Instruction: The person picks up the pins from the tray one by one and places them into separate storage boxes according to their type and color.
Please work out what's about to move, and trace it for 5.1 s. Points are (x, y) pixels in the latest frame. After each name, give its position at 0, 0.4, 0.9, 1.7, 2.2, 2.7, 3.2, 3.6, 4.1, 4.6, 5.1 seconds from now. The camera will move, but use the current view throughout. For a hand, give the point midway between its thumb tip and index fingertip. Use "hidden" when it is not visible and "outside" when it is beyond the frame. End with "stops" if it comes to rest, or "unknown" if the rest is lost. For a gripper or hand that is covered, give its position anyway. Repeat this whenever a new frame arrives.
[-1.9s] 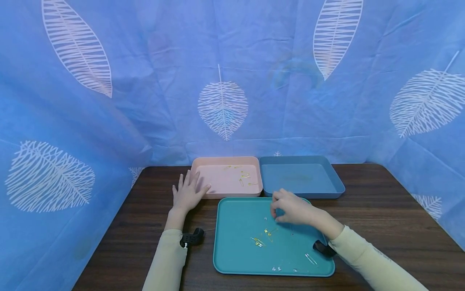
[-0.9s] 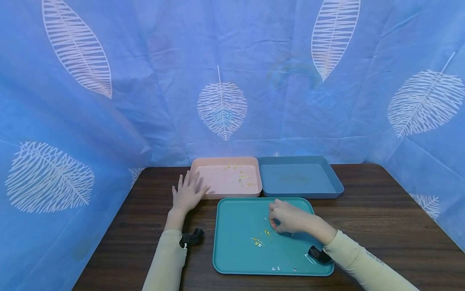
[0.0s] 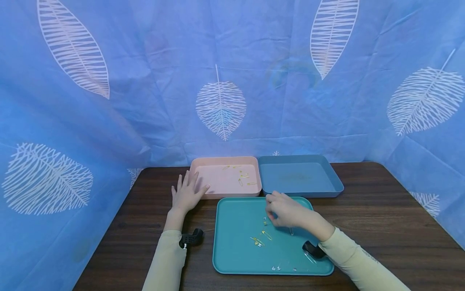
gold safety pin: (267, 222) (263, 216) (254, 203) (239, 187) (235, 178) (231, 172) (227, 170) (228, 168) (234, 171) stops
right hand: (278, 219) (272, 212) (265, 199) (251, 184) (245, 177) (242, 171) (239, 167) (240, 166) (243, 166) (248, 171) (253, 179)

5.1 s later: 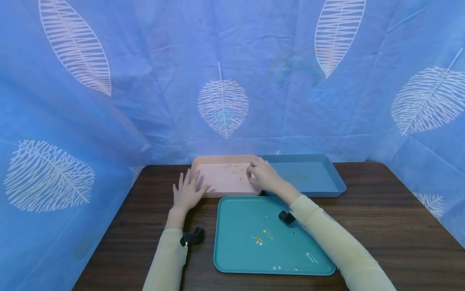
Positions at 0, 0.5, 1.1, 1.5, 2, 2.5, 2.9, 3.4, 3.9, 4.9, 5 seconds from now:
gold safety pin: (258, 241) (258, 241) (258, 241) (258, 241) (258, 241) (261, 238) (265, 233) (263, 227) (257, 218) (242, 193) (242, 192)
right hand: (255, 178) (262, 189) (268, 207) (269, 225) (266, 236) (275, 235) (283, 231) (274, 222) (265, 211) (253, 187) (253, 186)

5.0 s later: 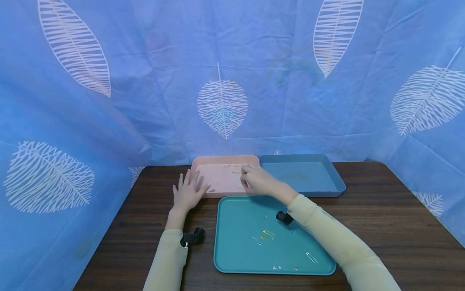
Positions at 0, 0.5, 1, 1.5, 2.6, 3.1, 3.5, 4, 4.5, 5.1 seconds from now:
gold safety pin: (241, 192) (236, 184) (233, 180) stops
right hand: (252, 186) (246, 180) (242, 176) (240, 172) (244, 176) (252, 188) (260, 197) (265, 214) (270, 230) (272, 231)

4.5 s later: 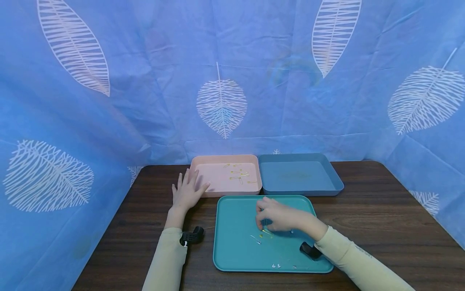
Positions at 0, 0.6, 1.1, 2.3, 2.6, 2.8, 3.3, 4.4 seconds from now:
gold safety pin: (267, 233) (265, 231) (264, 230) (248, 207) (243, 201) (239, 195) (234, 186) (224, 173)
right hand: (269, 229) (271, 230) (273, 229) (258, 205) (254, 198) (251, 194) (245, 183) (231, 171)

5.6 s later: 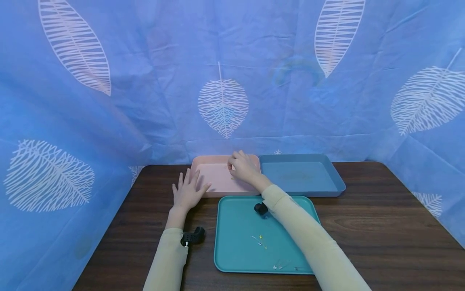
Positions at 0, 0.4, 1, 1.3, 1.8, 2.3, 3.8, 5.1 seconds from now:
gold safety pin: (262, 240) (262, 240) (262, 240) (262, 240) (262, 240) (262, 240) (262, 238) (243, 214)
right hand: (236, 170) (242, 174) (248, 181) (251, 189) (256, 209) (263, 226) (271, 237) (254, 213)

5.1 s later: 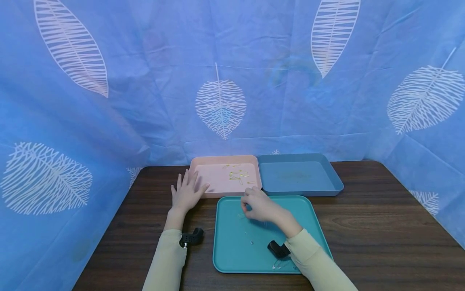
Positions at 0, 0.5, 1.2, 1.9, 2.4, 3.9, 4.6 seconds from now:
gold safety pin: (242, 214) (237, 204) (234, 191) (231, 180) (230, 174) stops
right hand: (252, 213) (247, 201) (244, 192) (239, 183) (235, 176) (237, 171) (254, 170)

